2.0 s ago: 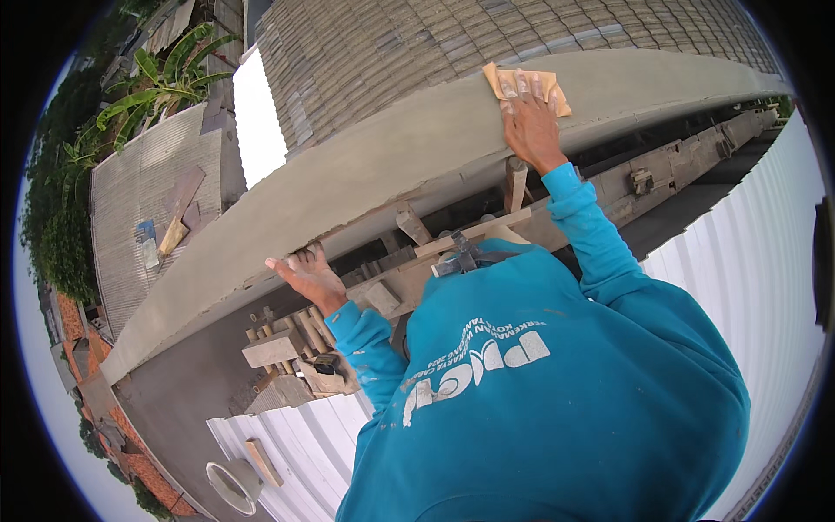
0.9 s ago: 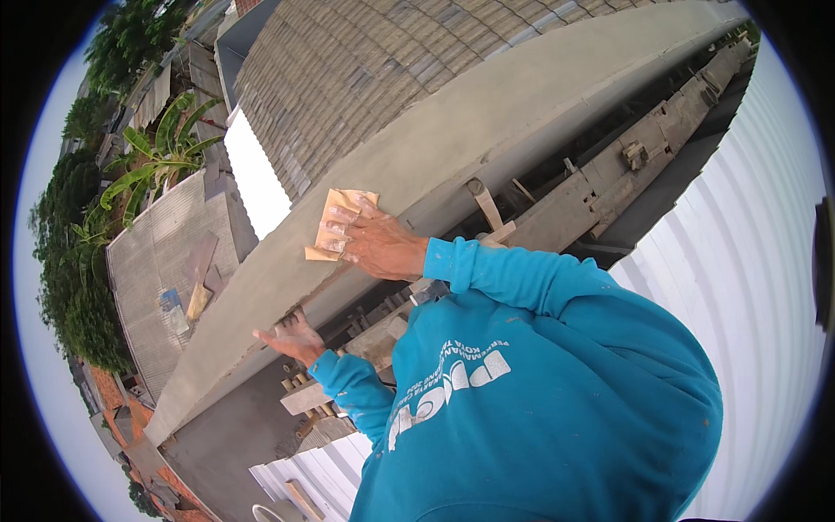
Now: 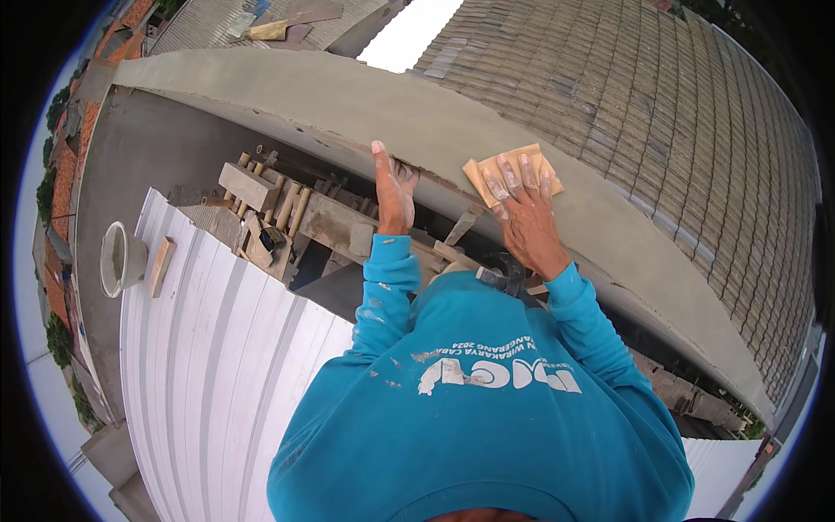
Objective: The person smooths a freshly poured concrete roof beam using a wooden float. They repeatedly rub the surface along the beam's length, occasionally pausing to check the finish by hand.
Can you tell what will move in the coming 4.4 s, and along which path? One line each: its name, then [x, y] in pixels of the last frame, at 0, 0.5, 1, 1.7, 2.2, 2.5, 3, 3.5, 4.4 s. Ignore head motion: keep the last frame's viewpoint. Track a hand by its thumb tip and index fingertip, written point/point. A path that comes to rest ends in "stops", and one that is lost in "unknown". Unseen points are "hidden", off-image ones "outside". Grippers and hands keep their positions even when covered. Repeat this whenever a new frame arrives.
folded tan paper smoothing pad: [513, 176] [453, 132] [691, 232] [288, 72] [547, 172] [661, 297] [473, 135] [354, 107] [514, 188]
left hand: [370, 148]/[390, 144] [360, 153]/[396, 137] [391, 139]/[406, 147] [393, 137]/[410, 148] [376, 134]/[383, 132] [377, 136]/[378, 136] [384, 160]/[399, 145] [377, 162]/[392, 141] [365, 141]/[376, 128]
right hand: [503, 205]/[490, 173] [468, 166]/[433, 147] [681, 254]/[684, 242] [305, 89]/[295, 84] [568, 203]/[534, 184] [650, 319]/[647, 294] [486, 168]/[456, 149] [370, 137]/[348, 125] [504, 217]/[505, 183]

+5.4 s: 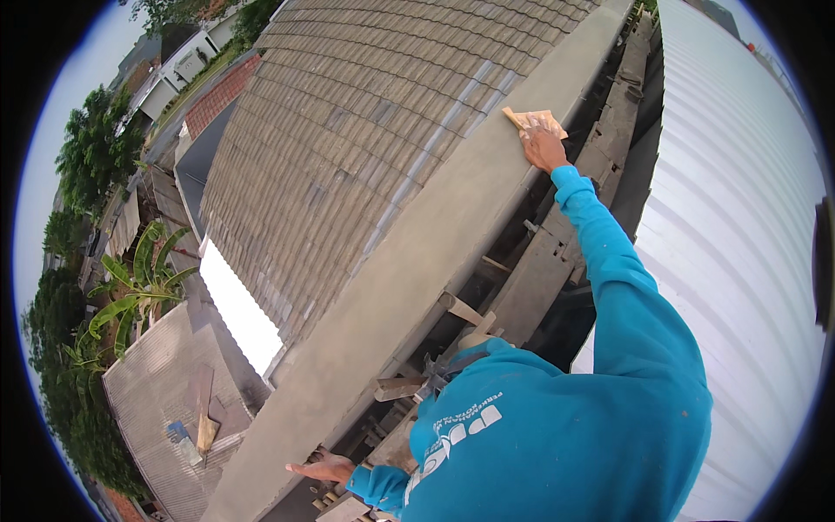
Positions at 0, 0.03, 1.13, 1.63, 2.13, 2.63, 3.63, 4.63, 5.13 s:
folded tan paper smoothing pad: [536, 124] [540, 122] [376, 350] [377, 325] [428, 302] [413, 289] [414, 294] [413, 283] [396, 300]
right hand: [503, 152]/[499, 139] [506, 150]/[503, 136] [397, 364]/[368, 352] [399, 342]/[374, 329] [435, 332]/[411, 312] [414, 312]/[397, 292] [414, 319]/[394, 296] [416, 311]/[398, 289] [401, 325]/[380, 304]

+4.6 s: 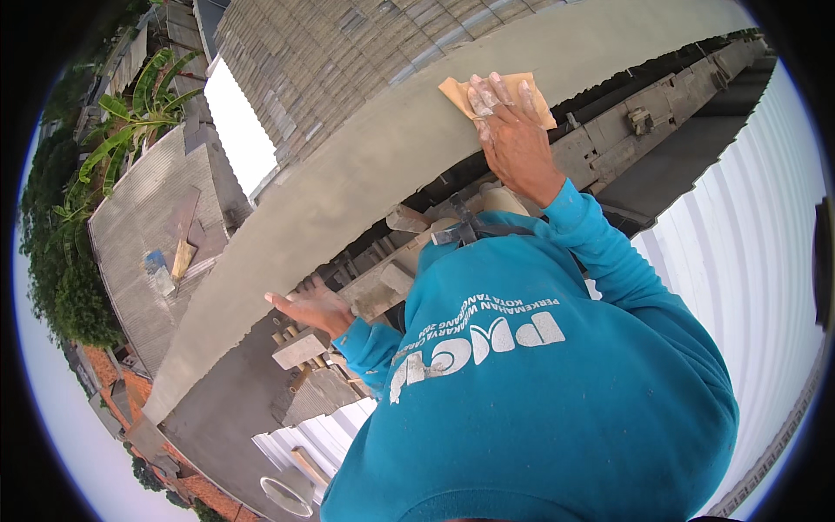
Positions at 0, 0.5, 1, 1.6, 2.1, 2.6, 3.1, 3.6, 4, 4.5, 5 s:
folded tan paper smoothing pad: [498, 100] [470, 112] [468, 131] [496, 71] [563, 101] [592, 90] [408, 123] [480, 83] [313, 215] [365, 168] [234, 292]
left hand: [267, 296]/[268, 277] [267, 298]/[269, 276] [264, 302]/[268, 277] [263, 302]/[268, 276] [259, 300]/[264, 278] [263, 300]/[267, 277] [272, 293]/[278, 280] [292, 259]/[311, 271] [286, 275]/[300, 257] [297, 285]/[307, 259] [292, 310]/[298, 269]
right hand: [489, 132]/[477, 101] [465, 142]/[448, 111] [463, 159]/[447, 129] [486, 106]/[473, 80] [591, 129]/[559, 142] [594, 112]/[577, 102] [406, 156]/[382, 128] [483, 116]/[468, 96] [344, 223]/[310, 231] [398, 181]/[355, 194] [260, 299]/[244, 308]

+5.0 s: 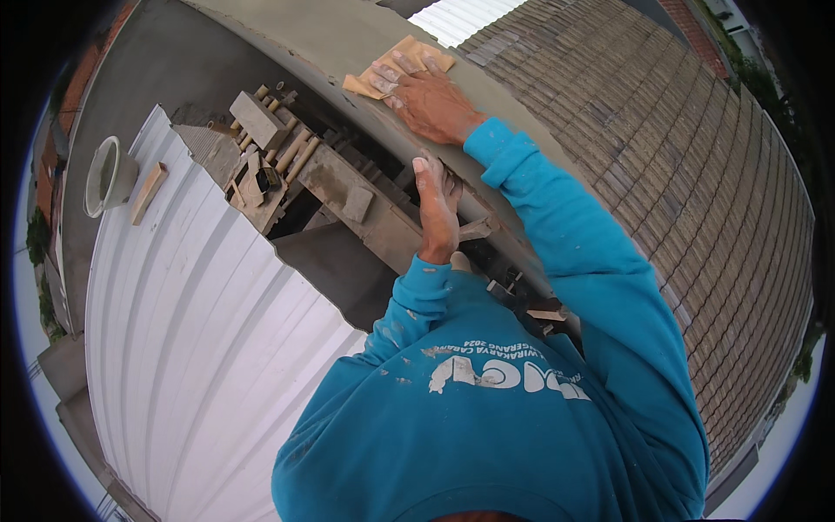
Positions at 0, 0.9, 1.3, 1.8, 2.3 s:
folded tan paper smoothing pad: [399, 69] [444, 126] [661, 241] [557, 177] [308, 55]
left hand: [411, 163]/[435, 148] [406, 174]/[443, 150] [411, 168]/[417, 153] [545, 261]/[518, 173] [316, 59]/[294, 43]
right hand: [396, 106]/[376, 83] [438, 163]/[413, 131] [654, 259]/[658, 240] [613, 207]/[579, 166] [622, 251]/[611, 216]

